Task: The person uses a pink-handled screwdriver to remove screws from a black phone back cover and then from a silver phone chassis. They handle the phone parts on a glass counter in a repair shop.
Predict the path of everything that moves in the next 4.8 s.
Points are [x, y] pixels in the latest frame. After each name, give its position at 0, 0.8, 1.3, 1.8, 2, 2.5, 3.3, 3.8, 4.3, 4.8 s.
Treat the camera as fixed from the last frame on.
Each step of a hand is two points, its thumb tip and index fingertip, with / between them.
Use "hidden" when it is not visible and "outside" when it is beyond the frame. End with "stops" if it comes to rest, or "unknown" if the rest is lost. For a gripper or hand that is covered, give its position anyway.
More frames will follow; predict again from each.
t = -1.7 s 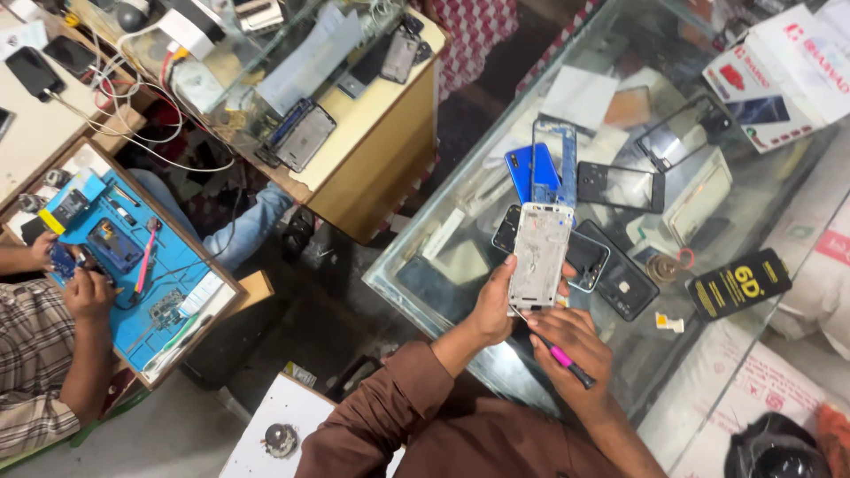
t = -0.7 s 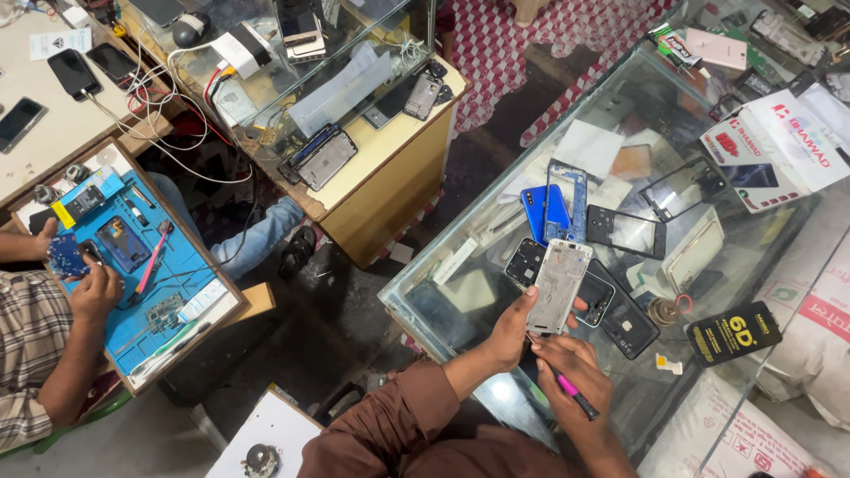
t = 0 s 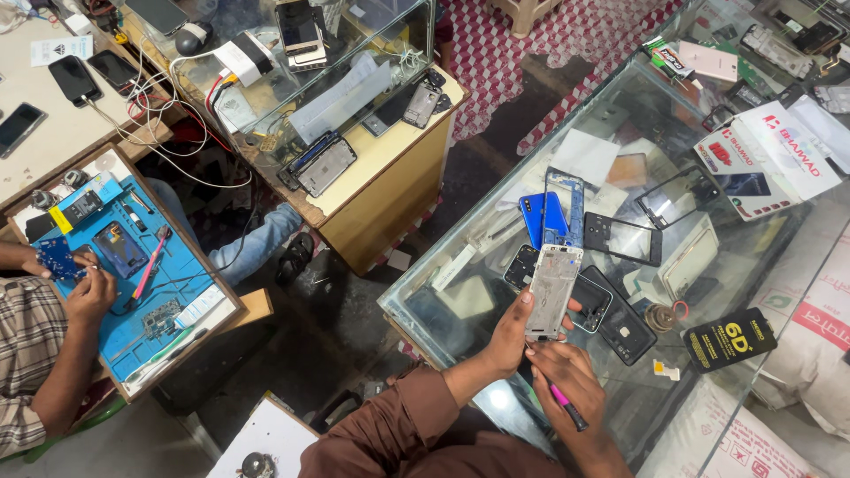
silver phone chassis: [552, 292] [538, 294] [564, 305] [554, 317] stops
pink-handled screwdriver: [559, 396] [597, 395] [609, 375] [611, 372] [609, 370] [603, 373] [584, 378] [577, 371] [592, 367] [590, 368]
left hand: [525, 291]/[565, 292] [545, 303]/[536, 264] [570, 325]/[570, 298] [572, 334]/[577, 327] [571, 332]/[578, 328] [570, 327]/[576, 324] [564, 321]/[566, 317] [564, 318]/[563, 318] stops
right hand: [534, 368]/[531, 352] [569, 371]/[563, 351] [590, 351]/[591, 346] [594, 342]/[592, 338] [592, 341]/[588, 337] [585, 347]/[592, 339] [572, 357]/[580, 345] [582, 359]/[579, 346] [580, 347]/[588, 340] [575, 351]/[583, 339]

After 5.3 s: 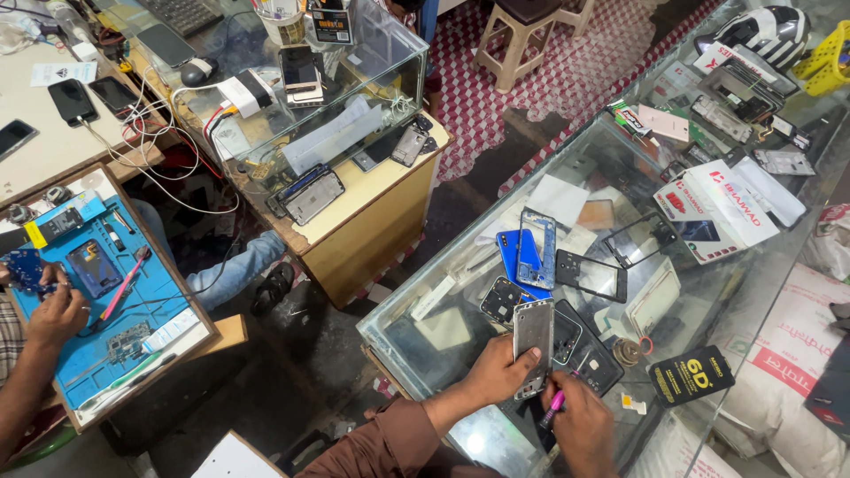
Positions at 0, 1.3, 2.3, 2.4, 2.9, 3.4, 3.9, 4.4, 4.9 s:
left hand: [539, 350]/[540, 348] [539, 346]/[542, 334] [545, 361]/[544, 342] [546, 366]/[545, 346] [544, 365]/[547, 342] [547, 372]/[547, 356] stops

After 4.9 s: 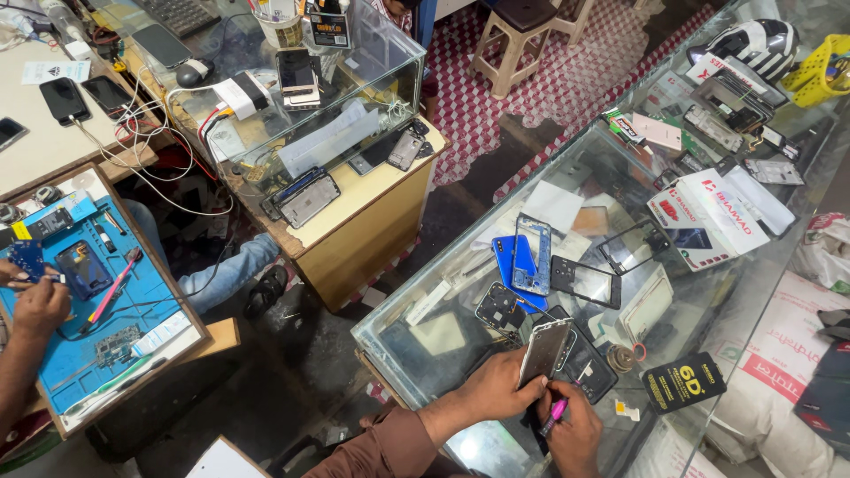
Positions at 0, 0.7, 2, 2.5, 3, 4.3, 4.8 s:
silver phone chassis: [543, 356] [542, 355] [543, 352] [542, 350] [543, 351] [569, 369] [562, 380]
pink-handled screwdriver: [558, 410] [556, 406] [559, 406] [559, 405] [560, 406] [628, 397] [624, 397]
left hand: [543, 381]/[544, 361] [543, 378]/[542, 362] [546, 377]/[543, 364] [545, 377]/[541, 365] [545, 374]/[542, 357] [548, 378]/[540, 367] [530, 360]/[529, 347]
right hand: [542, 392]/[554, 383] [542, 387]/[555, 377] [547, 385]/[557, 375] [546, 381]/[557, 372] [546, 383]/[556, 373] [619, 378]/[624, 359] [621, 379]/[618, 356]

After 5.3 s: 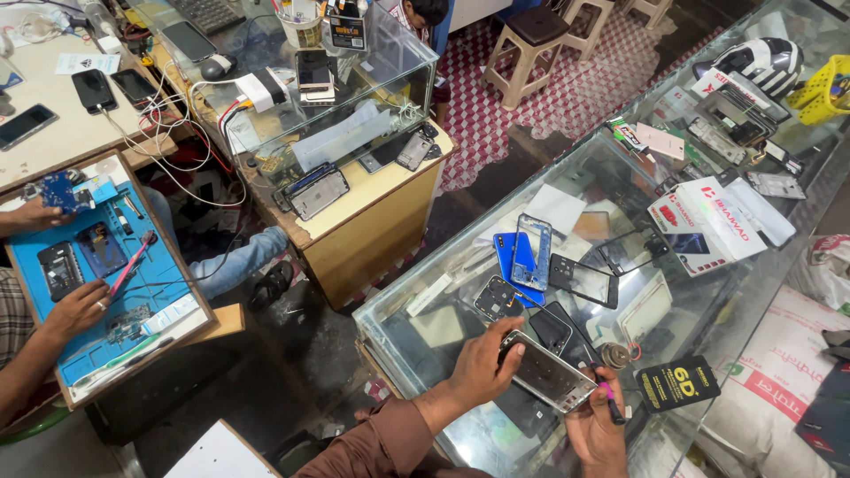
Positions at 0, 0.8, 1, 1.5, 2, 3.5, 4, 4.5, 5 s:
silver phone chassis: [549, 372] [540, 375] [540, 376] [542, 378] [542, 375] [545, 375] [541, 352] stops
pink-handled screwdriver: [607, 393] [601, 393] [600, 395] [601, 393] [602, 399] [608, 406] [591, 403] stops
left hand: [520, 346]/[519, 321] [522, 349]/[523, 320] [524, 353]/[523, 322] [529, 355]/[526, 325] [526, 348]/[522, 327] [545, 372]/[539, 343] [554, 397]/[552, 383] [559, 409]/[556, 390] [549, 399]/[551, 392]
right hand: [606, 378]/[600, 356] [584, 373]/[589, 361] [581, 378]/[589, 365] [582, 376]/[592, 366] [583, 376]/[586, 369] [599, 375]/[577, 369] [579, 381]/[573, 365] [579, 380]/[572, 366] [572, 376]/[568, 361]

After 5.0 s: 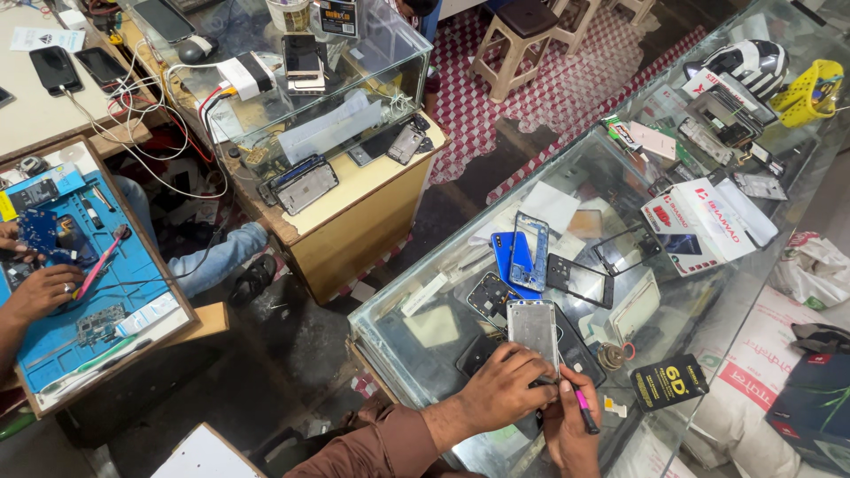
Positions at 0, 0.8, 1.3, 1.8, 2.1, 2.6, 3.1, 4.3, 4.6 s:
pink-handled screwdriver: [580, 400] [578, 398] [581, 396] [579, 399] [579, 399] [575, 398] [578, 395] [556, 417] [553, 418]
left hand: [544, 399]/[547, 393] [543, 398]/[542, 385] [547, 394]/[548, 381] [538, 395]/[543, 387] [541, 398]/[545, 389] [539, 397]/[542, 383] [546, 389]/[537, 377] [527, 358]/[512, 303] [527, 361]/[513, 307]
right hand: [566, 375]/[561, 359] [560, 377]/[554, 360] [565, 375]/[560, 358] [560, 377]/[557, 359] [562, 378]/[558, 358] [556, 379]/[554, 355] [556, 379]/[559, 355] [536, 388]/[548, 379] [536, 387]/[546, 381]

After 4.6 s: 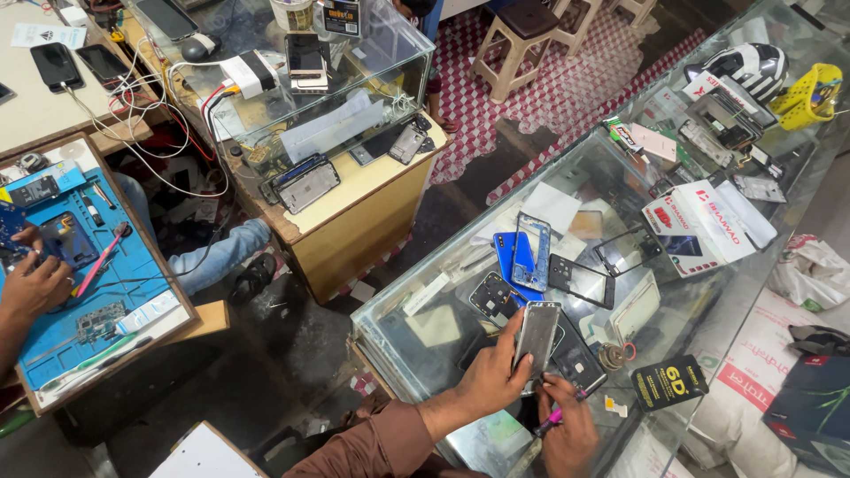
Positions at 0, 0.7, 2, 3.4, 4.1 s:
left hand: [528, 361]/[515, 307] [531, 360]/[523, 310] [539, 369]/[526, 337] [536, 366]/[524, 335] [537, 361]/[527, 327]

